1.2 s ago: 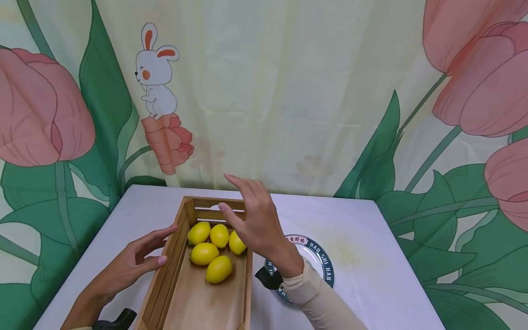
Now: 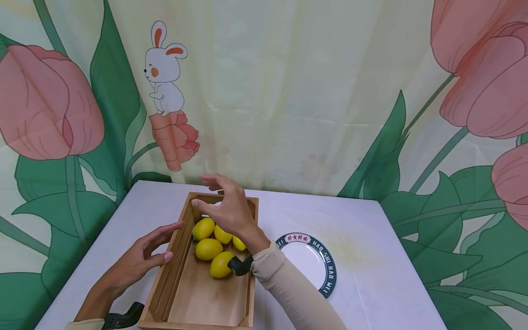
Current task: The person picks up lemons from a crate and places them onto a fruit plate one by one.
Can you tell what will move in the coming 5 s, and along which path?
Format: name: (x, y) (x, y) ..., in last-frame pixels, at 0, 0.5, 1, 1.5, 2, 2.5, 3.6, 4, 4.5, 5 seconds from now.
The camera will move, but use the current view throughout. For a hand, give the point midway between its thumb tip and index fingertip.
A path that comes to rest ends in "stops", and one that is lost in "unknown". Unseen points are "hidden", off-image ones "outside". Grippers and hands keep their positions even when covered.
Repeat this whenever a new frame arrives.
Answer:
yellow lemon: (209, 249) (209, 249) (209, 249) (209, 249) (209, 249) (206, 249) (203, 257) (200, 263) (197, 272) (193, 273)
right hand: (198, 191) (194, 209) (194, 228) (195, 238) (199, 245) (202, 251) (200, 258) (196, 264) (192, 270) (189, 268)

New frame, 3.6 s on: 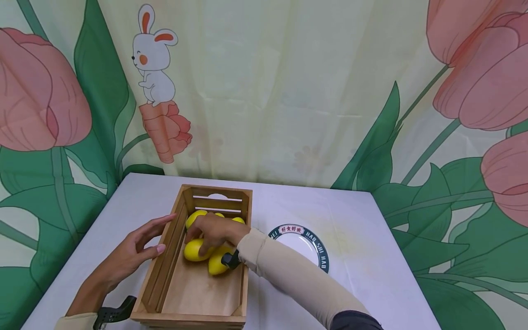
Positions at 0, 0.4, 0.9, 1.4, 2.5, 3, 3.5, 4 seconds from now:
yellow lemon: (196, 250) (193, 256) (189, 266) (185, 266) (187, 254) (199, 245) (212, 238) (226, 233)
right hand: (194, 251) (189, 257) (185, 263) (182, 262) (187, 249) (201, 239) (215, 233) (228, 228)

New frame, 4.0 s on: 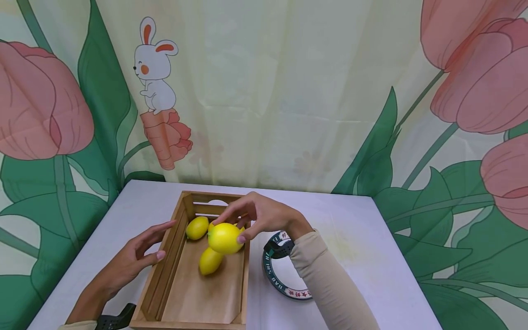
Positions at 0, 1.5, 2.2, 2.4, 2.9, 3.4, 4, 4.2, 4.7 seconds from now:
yellow lemon: (226, 238) (264, 231) (275, 232) (277, 232) (284, 235) (290, 239) (291, 245) stops
right hand: (228, 234) (267, 226) (278, 229) (281, 228) (288, 231) (294, 236) (293, 243) stops

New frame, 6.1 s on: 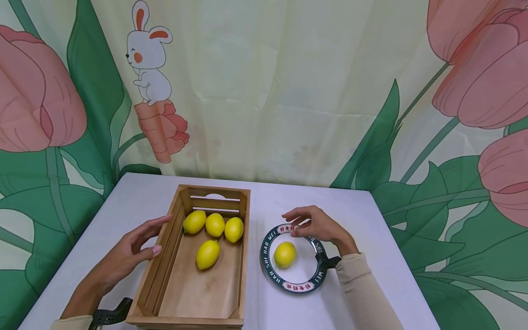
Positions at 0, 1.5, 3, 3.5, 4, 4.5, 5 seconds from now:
right hand: (289, 227) (276, 210) (246, 205) (235, 206) (221, 208) (205, 209) (195, 217)

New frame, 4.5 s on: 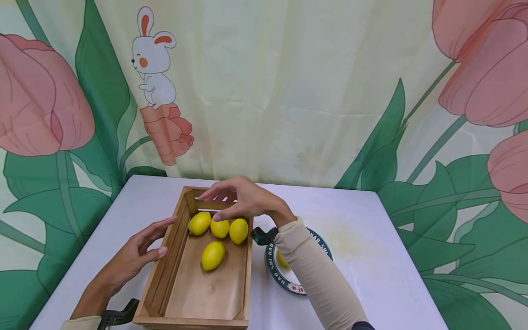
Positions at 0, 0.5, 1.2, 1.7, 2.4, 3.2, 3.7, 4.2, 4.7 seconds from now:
yellow lemon: (213, 256) (213, 256) (213, 256) (213, 256) (213, 256) (213, 256) (213, 257) (212, 260) (204, 270)
right hand: (209, 211) (199, 218) (193, 230) (192, 238) (200, 248) (209, 254) (212, 259) (211, 262) (201, 271)

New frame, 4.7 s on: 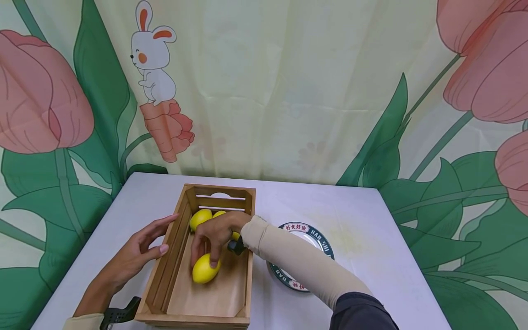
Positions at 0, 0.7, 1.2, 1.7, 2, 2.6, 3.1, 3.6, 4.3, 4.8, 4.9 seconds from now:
yellow lemon: (206, 268) (195, 270) (190, 270) (186, 268) (183, 268) (185, 263) (192, 255) (203, 248) (220, 238) (233, 232) (235, 231)
right hand: (204, 269) (193, 269) (188, 267) (184, 266) (182, 265) (185, 259) (194, 251) (206, 244) (223, 234) (239, 228) (241, 226)

